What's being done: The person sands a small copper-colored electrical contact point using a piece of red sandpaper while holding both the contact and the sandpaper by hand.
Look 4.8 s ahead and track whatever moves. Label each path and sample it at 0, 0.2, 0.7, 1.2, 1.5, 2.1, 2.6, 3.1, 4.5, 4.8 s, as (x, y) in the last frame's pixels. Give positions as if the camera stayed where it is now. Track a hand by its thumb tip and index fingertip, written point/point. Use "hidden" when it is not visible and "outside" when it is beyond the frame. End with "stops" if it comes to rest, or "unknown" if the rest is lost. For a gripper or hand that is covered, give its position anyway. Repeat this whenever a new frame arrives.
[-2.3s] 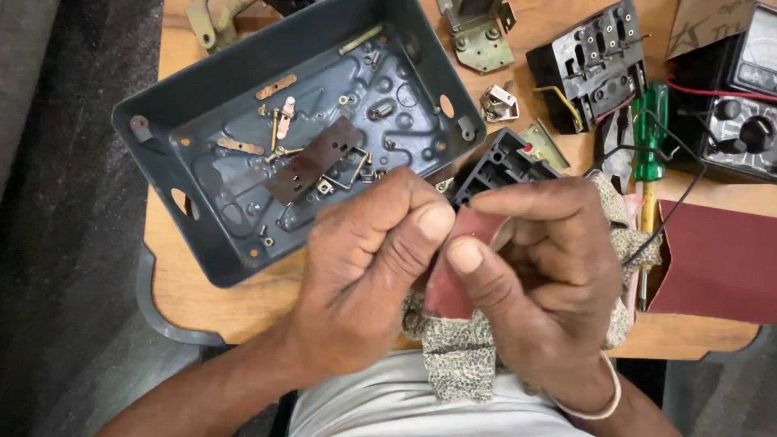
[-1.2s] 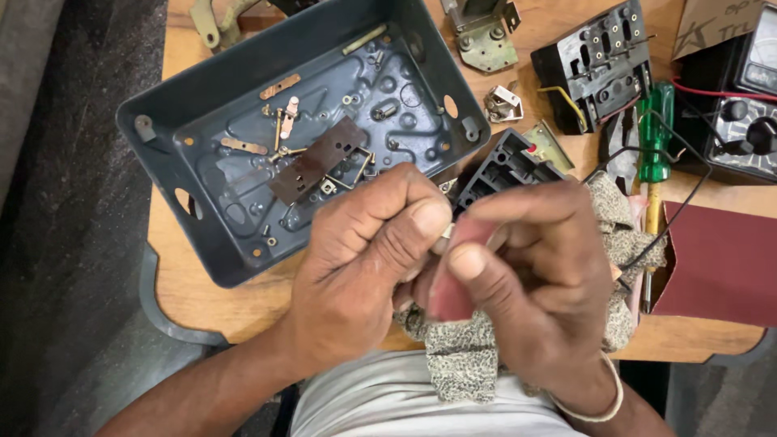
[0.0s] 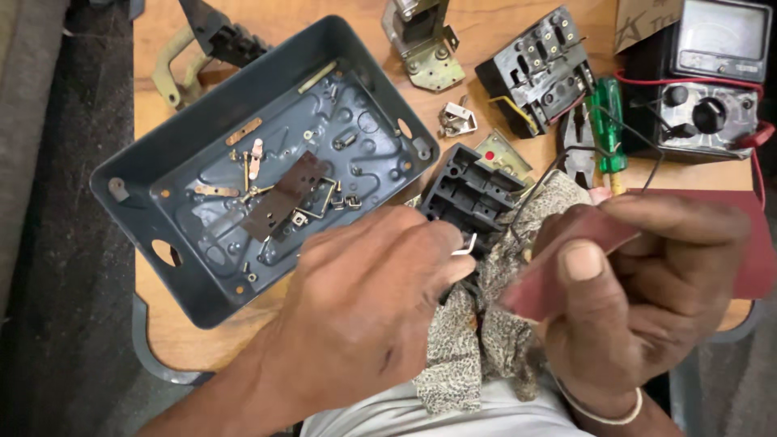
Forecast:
small folded red sandpaper piece: (561, 260) (547, 265) (496, 297) (473, 299) (489, 304) (516, 292) (509, 253) (480, 263) (481, 270) (479, 272)
small bent metal contact bracket: (464, 246) hidden hidden hidden hidden (473, 136) stops
dark brown perforated plate: (283, 195) (283, 195) hidden hidden hidden hidden hidden (324, 186) (292, 171) (292, 171)
left hand: (450, 269)/(450, 244) (480, 222)/(494, 186) (467, 162)/(494, 119) (466, 103)/(472, 91) (464, 106)/(465, 92) (502, 97)/(510, 94) (312, 208)/(312, 172) (291, 233)/(286, 190) (188, 187)/(212, 162) (220, 210)/(233, 187)
right hand: (586, 240)/(618, 215) (578, 239)/(613, 214) (480, 287)/(489, 265) (457, 307)/(469, 281) (471, 310)/(486, 275) (504, 271)/(521, 241) (508, 246)/(537, 166) (474, 262)/(488, 206) (485, 267)/(490, 216) (482, 268)/(488, 216)

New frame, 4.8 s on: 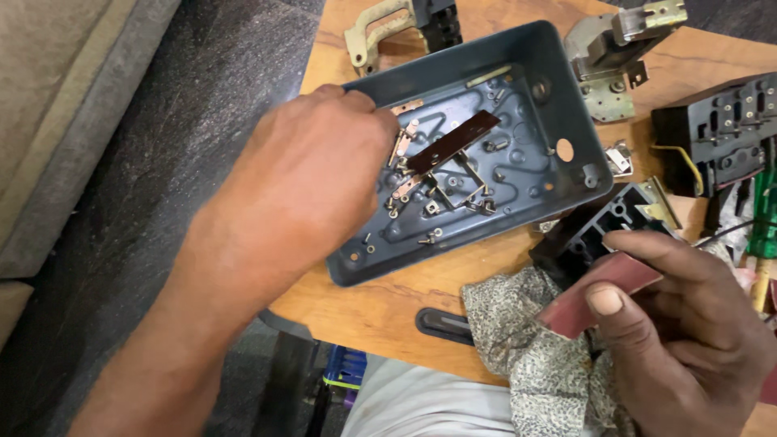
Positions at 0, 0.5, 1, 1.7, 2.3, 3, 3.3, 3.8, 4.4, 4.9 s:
small folded red sandpaper piece: (597, 293) (594, 295) (597, 288) (619, 298) (606, 308) (600, 300) (652, 285) (594, 268) (586, 286) (592, 282)
small copper contact strip: (377, 150) (387, 135) (401, 114) (581, 273) (582, 288) (574, 284) (575, 264) (568, 257) hidden hidden
left hand: (355, 165)/(372, 145) (370, 169)/(366, 161) (399, 108)/(396, 113) (552, 292)/(583, 261) (576, 301)/(575, 289) (568, 288)/(567, 280) (552, 272)/(558, 272) (556, 269)/(555, 274) (552, 270)/(552, 278) (562, 268)/(562, 280)
right hand: (604, 289)/(621, 239) (600, 291)/(614, 243) (603, 283)/(644, 213) (612, 299)/(622, 277) (589, 303)/(596, 279) (591, 303)/(592, 281) (658, 288)/(672, 241) (587, 262)/(620, 219) (592, 262)/(620, 243) (600, 262)/(634, 247)

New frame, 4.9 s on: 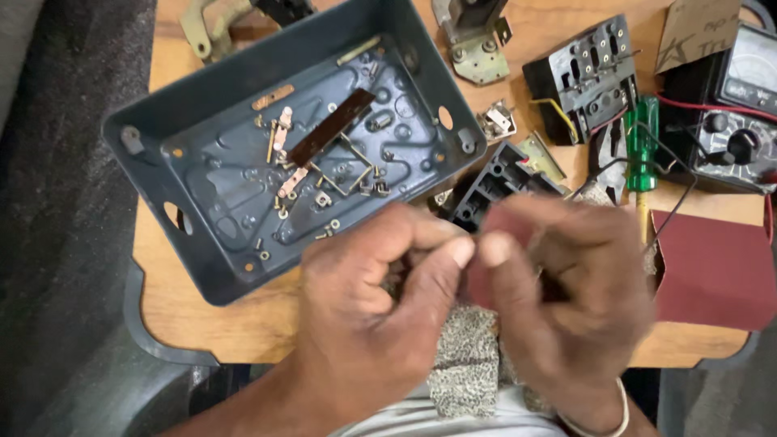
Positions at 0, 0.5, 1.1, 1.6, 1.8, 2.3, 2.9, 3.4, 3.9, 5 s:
small folded red sandpaper piece: (495, 252) (489, 246) (478, 249) (470, 251) (471, 257) (470, 260) (571, 223) (492, 251) (509, 243) (492, 234)
small copper contact strip: hidden hidden (457, 227) hidden hidden hidden (464, 228) (450, 239) (433, 236) (454, 237)
left hand: (458, 246)/(460, 257) (459, 238)/(454, 248) (453, 230)/(449, 240) (445, 232)/(445, 240) (450, 235)/(448, 246) (445, 236)/(448, 247) (444, 240)/(442, 250) (460, 246)/(457, 249) (436, 252)/(445, 236) (445, 250)/(466, 247)
right hand: (500, 231)/(529, 211) (490, 225)/(518, 201) (475, 231)/(501, 209) (459, 237)/(484, 210) (477, 235)/(506, 203) (469, 251)/(507, 240) (573, 203)/(611, 168) (475, 252)/(487, 238) (503, 248)/(499, 228) (481, 241)/(504, 175)

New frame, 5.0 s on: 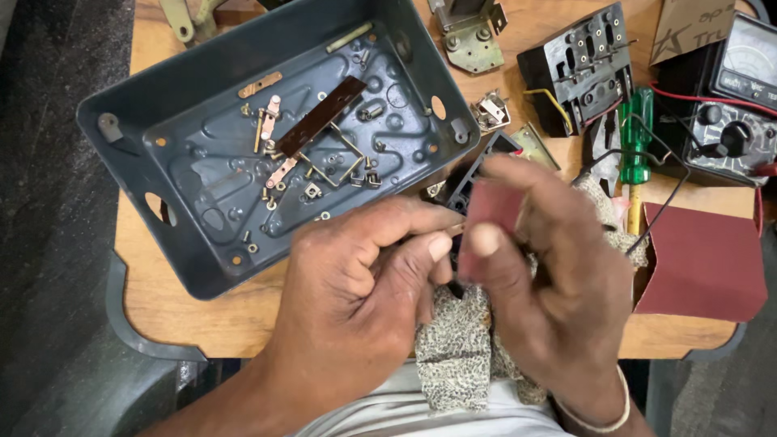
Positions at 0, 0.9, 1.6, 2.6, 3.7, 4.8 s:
small folded red sandpaper piece: (489, 227) (476, 235) (472, 226) (493, 213) (490, 208) (463, 225)
small copper contact strip: (450, 231) (445, 224) (440, 216) (452, 228) (453, 222) hidden
left hand: (441, 244)/(463, 241) (438, 237)/(445, 239) (432, 226)/(436, 230) (446, 230)/(440, 229) (444, 234)/(443, 233) (429, 222)/(424, 219)
right hand: (478, 234)/(503, 167) (467, 225)/(492, 172) (459, 219)/(485, 164) (467, 217)/(501, 196) (473, 219)/(513, 161) (440, 226)/(470, 177)

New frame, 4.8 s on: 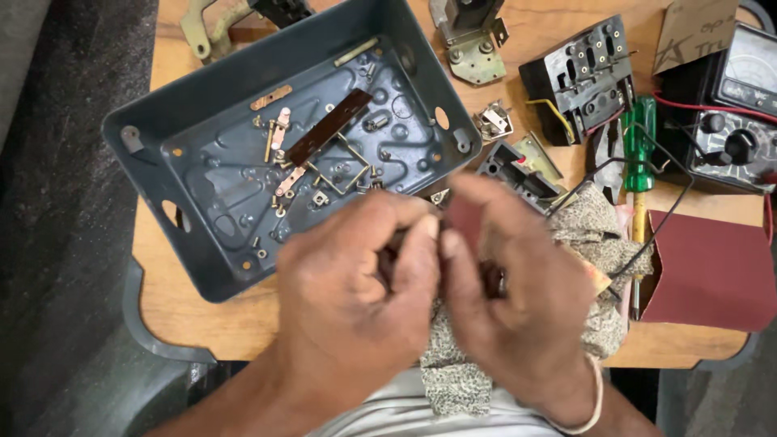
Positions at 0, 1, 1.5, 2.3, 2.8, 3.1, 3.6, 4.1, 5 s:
small folded red sandpaper piece: (463, 227) (486, 214) (491, 211) (464, 235) (539, 215) (499, 225) (529, 229) (469, 254) (468, 246)
small copper contact strip: hidden (451, 222) (454, 224) (454, 223) (454, 223) (456, 230) (435, 232) (424, 236) (422, 231)
left hand: (429, 223)/(423, 221) (445, 226)/(443, 224) (448, 230)/(447, 229) (437, 228)/(437, 223) (431, 229)/(440, 230) (437, 236)/(445, 234) (442, 237)/(442, 246) (433, 236)/(434, 245) (430, 235)/(428, 250)
right hand: (441, 228)/(469, 180) (469, 217)/(504, 176) (477, 214)/(511, 162) (440, 232)/(467, 184) (559, 202)/(552, 183) (480, 235)/(486, 218) (526, 229)/(596, 146) (458, 250)/(471, 189) (460, 240)/(468, 185)

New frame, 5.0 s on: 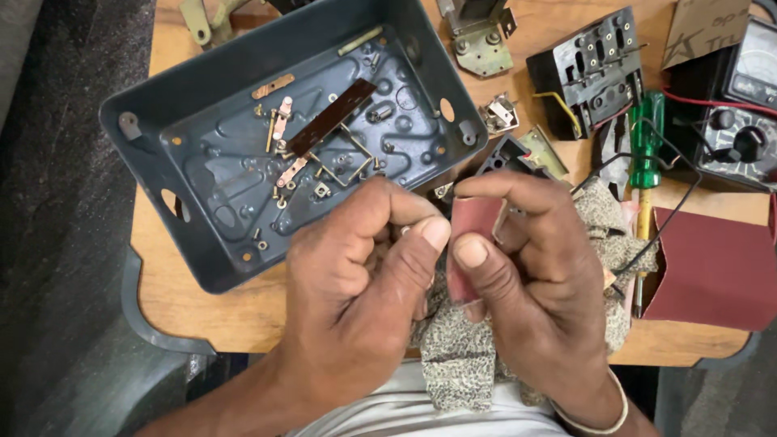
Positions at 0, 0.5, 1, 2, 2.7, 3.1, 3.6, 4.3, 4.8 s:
small folded red sandpaper piece: (472, 246) (507, 219) (496, 217) (472, 243) (502, 229) (470, 245) (485, 238) (488, 238) (472, 243)
small copper contact strip: (426, 231) (443, 234) (441, 244) (426, 231) (448, 253) (423, 225) hidden hidden hidden
left hand: (434, 235)/(432, 251) (442, 236)/(441, 249) (449, 248)/(451, 263) (433, 233)/(436, 249) (453, 255)/(449, 266) (430, 224)/(432, 241) (451, 228)/(449, 248) (448, 241)/(446, 253) (437, 230)/(439, 247)
right hand: (464, 241)/(473, 186) (506, 204)/(519, 164) (491, 221)/(506, 169) (467, 244)/(488, 190) (493, 224)/(518, 181) (459, 237)/(478, 187) (484, 227)/(507, 179) (480, 228)/(504, 187) (470, 244)/(491, 196)

